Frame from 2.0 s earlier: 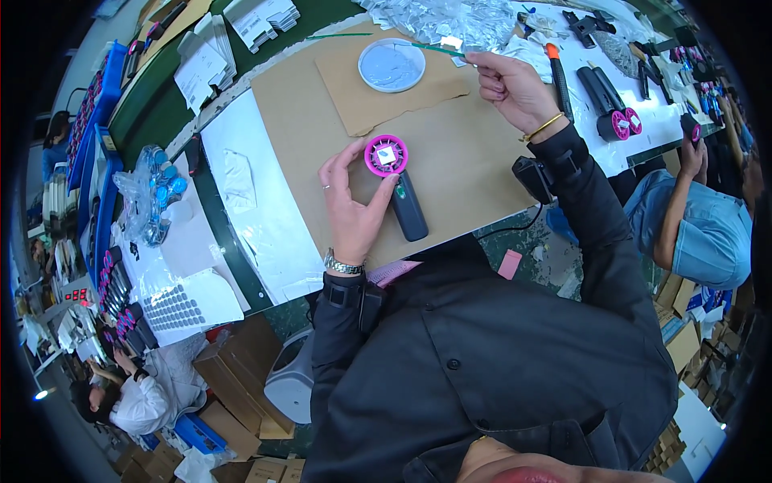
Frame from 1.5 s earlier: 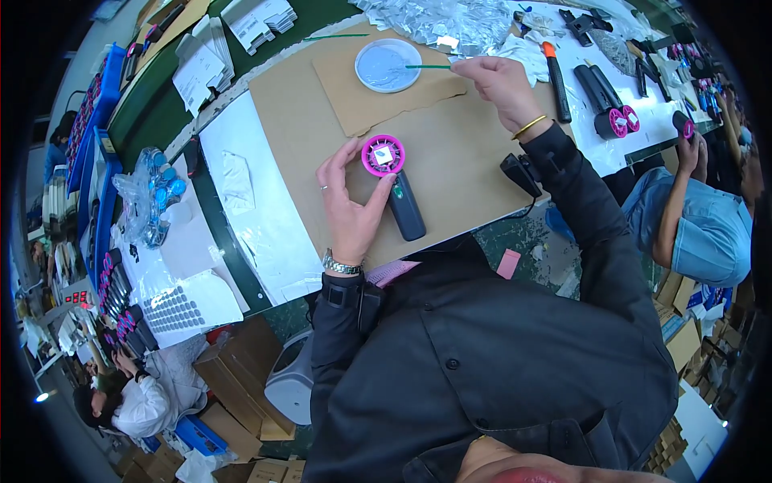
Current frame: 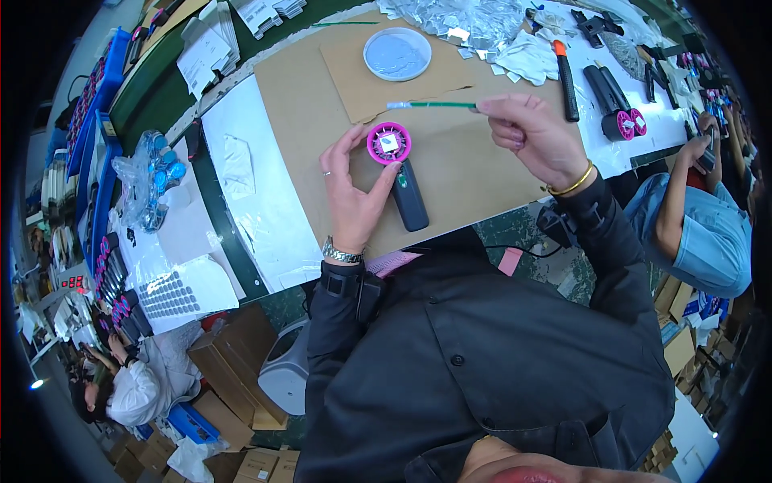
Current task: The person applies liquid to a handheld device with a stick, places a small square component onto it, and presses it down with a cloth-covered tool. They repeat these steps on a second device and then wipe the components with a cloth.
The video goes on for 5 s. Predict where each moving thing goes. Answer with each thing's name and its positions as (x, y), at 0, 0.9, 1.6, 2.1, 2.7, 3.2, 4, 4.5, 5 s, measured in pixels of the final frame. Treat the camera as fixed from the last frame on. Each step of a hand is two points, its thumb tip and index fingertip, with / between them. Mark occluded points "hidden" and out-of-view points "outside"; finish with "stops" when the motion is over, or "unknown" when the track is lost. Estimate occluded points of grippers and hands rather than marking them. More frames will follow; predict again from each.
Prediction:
green applicator stick: (434, 105) (421, 155) (424, 160) (431, 137) (435, 62) (442, 75) stops
black handheld fan with pink head: (402, 176) hidden hidden (402, 177) (400, 176) (363, 180) (238, 235) stops
black handheld fan with pink head: (608, 104) (608, 104) (608, 104) (608, 104) (608, 104) (608, 104) (595, 84) (561, 106) (478, 163)
black handheld fan with pink head: (622, 100) (622, 100) (622, 100) (622, 100) (622, 100) (622, 100) (611, 87) (581, 113) (505, 177)
right hand: (487, 105)/(476, 113) (470, 174)/(459, 168) (469, 173)/(462, 169) (475, 140)/(467, 140) (463, 79)/(455, 64) (480, 91)/(476, 84) (589, 93)/(613, 65) (602, 78)/(605, 58) (473, 184)/(450, 178)

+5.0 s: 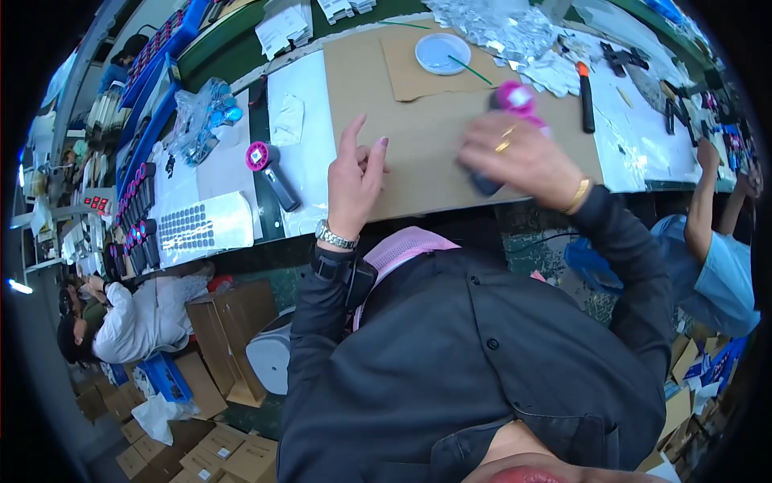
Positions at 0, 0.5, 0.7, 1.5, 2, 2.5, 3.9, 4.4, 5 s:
black handheld fan with pink head: (499, 135) (409, 160) (404, 157) stops
black handheld fan with pink head: (521, 151) (439, 159) stops
left hand: (386, 145)/(362, 117) (371, 150)/(353, 130) (375, 160)/(354, 138) (409, 179)/(368, 142) (392, 140)/(387, 128) (383, 138)/(383, 130) (371, 141)/(364, 148) (373, 149)/(372, 132) (376, 146)/(390, 138)
right hand: (494, 163)/(475, 149) (429, 200)/(405, 199) (440, 192)/(410, 196) (463, 188)/(435, 169) (437, 184)/(445, 149) (419, 207)/(401, 185) stops

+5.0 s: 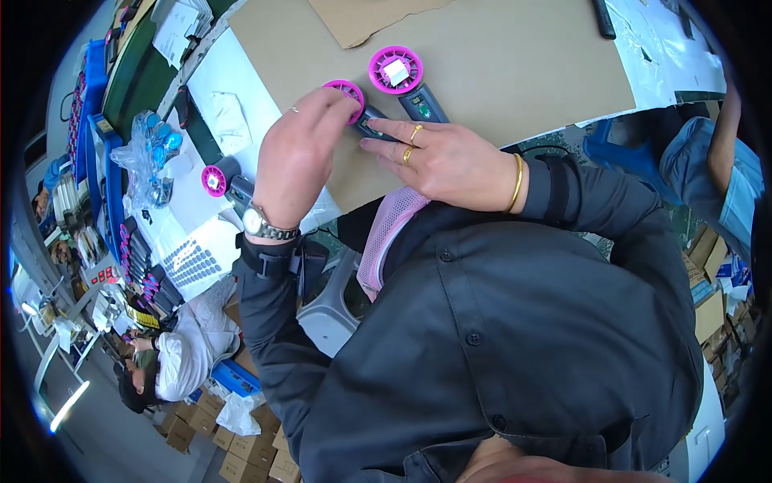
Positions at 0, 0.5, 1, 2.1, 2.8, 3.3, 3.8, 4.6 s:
black handheld fan with pink head: (416, 100) (416, 100) (416, 100) (425, 105) (429, 104) (432, 97) stops
left hand: (334, 119)/(347, 103) (336, 123)/(330, 105) (367, 113)/(362, 90) (413, 97)/(412, 74) (415, 100)/(418, 77) (420, 91)/(423, 72) unknown
right hand: (413, 168)/(389, 153) (414, 170)/(391, 155) (434, 175)/(412, 158) outside outside outside outside outside

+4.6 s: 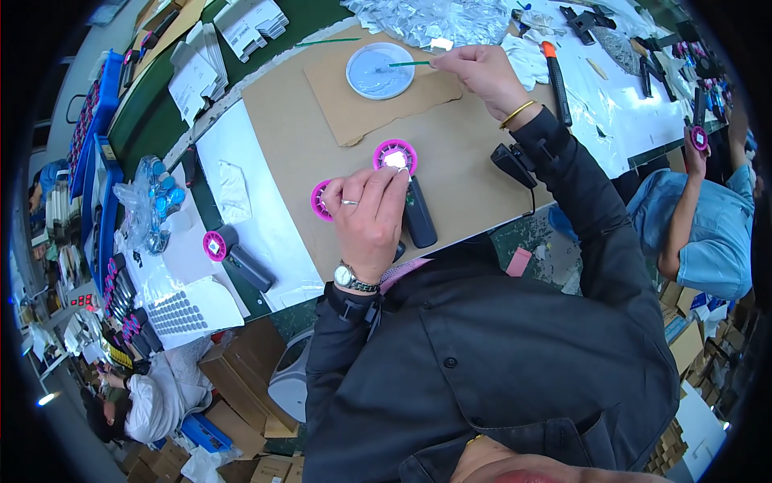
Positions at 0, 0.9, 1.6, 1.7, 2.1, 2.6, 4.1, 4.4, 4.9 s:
green applicator stick: (409, 64) (420, 39) (420, 61) (420, 57) (417, 78) (413, 94) (442, 78) (434, 139) (419, 169)
right hand: (432, 60)/(430, 63) (458, 44)/(447, 41) (450, 56)/(446, 56) (449, 55)/(445, 58) (434, 73)/(438, 70) (427, 89)/(433, 87) (490, 77)/(473, 82) (481, 130)/(473, 134) (466, 179)/(456, 167)

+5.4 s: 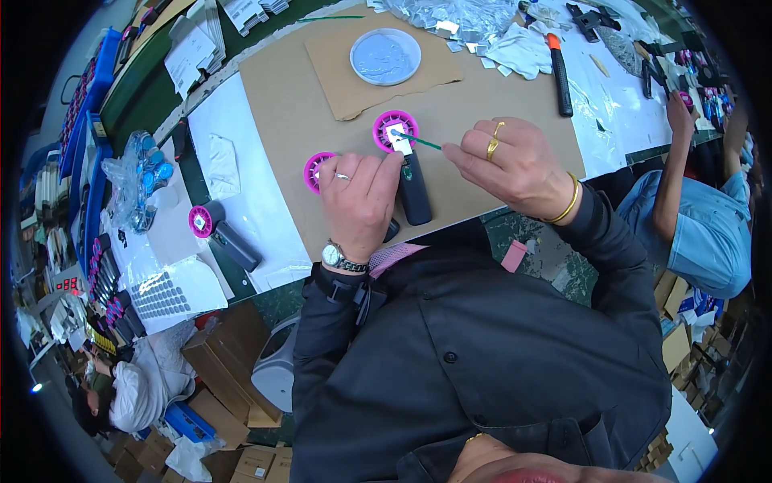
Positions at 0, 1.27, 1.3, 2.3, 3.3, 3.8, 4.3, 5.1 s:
green applicator stick: (420, 141) (435, 156) (435, 156) (431, 57) (416, 51) (433, 49) (422, 30) (385, 145)
black handheld fan with pink head: (350, 196) (350, 196) (350, 196) (352, 196) (370, 173) (369, 173) (365, 180) (365, 181)
left hand: (393, 169)/(396, 153) (390, 158)/(388, 152) (390, 158)/(388, 152) (338, 187)/(326, 170) (362, 174)/(362, 159) (360, 174)/(365, 154) (358, 172)/(356, 160) (359, 174)/(360, 162)
right hand: (470, 162)/(454, 150) (483, 169)/(475, 166) (483, 168)/(476, 164) (461, 59)/(460, 57) (442, 48)/(438, 53) (463, 54)/(455, 56) (477, 34)/(458, 36) (420, 152)/(411, 136)

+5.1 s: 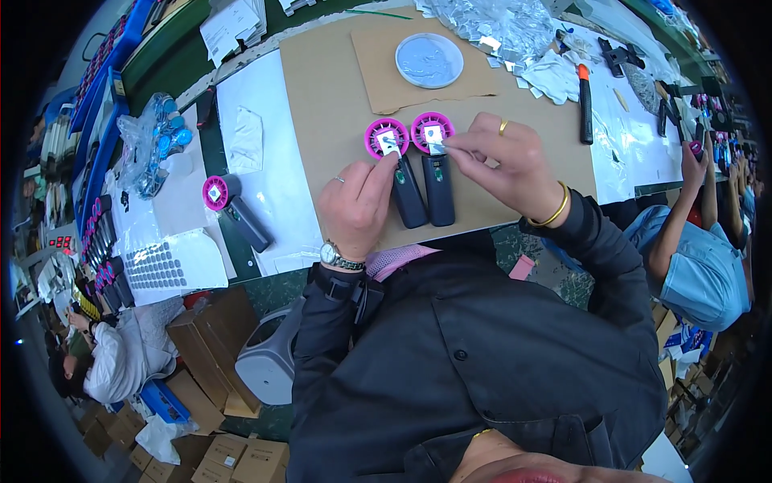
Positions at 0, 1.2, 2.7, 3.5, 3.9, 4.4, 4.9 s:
green applicator stick: (420, 144) (423, 159) (441, 72) stops
small square metal plate: hidden hidden (515, 70) (429, 123) (429, 132) (429, 137) (432, 140)
left hand: (387, 169)/(391, 157) (381, 168)/(379, 159) (373, 166)/(373, 153) (428, 163)/(414, 96) (427, 159)/(410, 91) (427, 160)/(414, 98) (428, 161)/(415, 103)
right hand: (454, 155)/(449, 139) (475, 174)/(460, 165) (519, 71)/(524, 66) (436, 121)/(433, 111) (430, 128)/(430, 121) (427, 125)/(442, 118) (434, 136)/(444, 117)

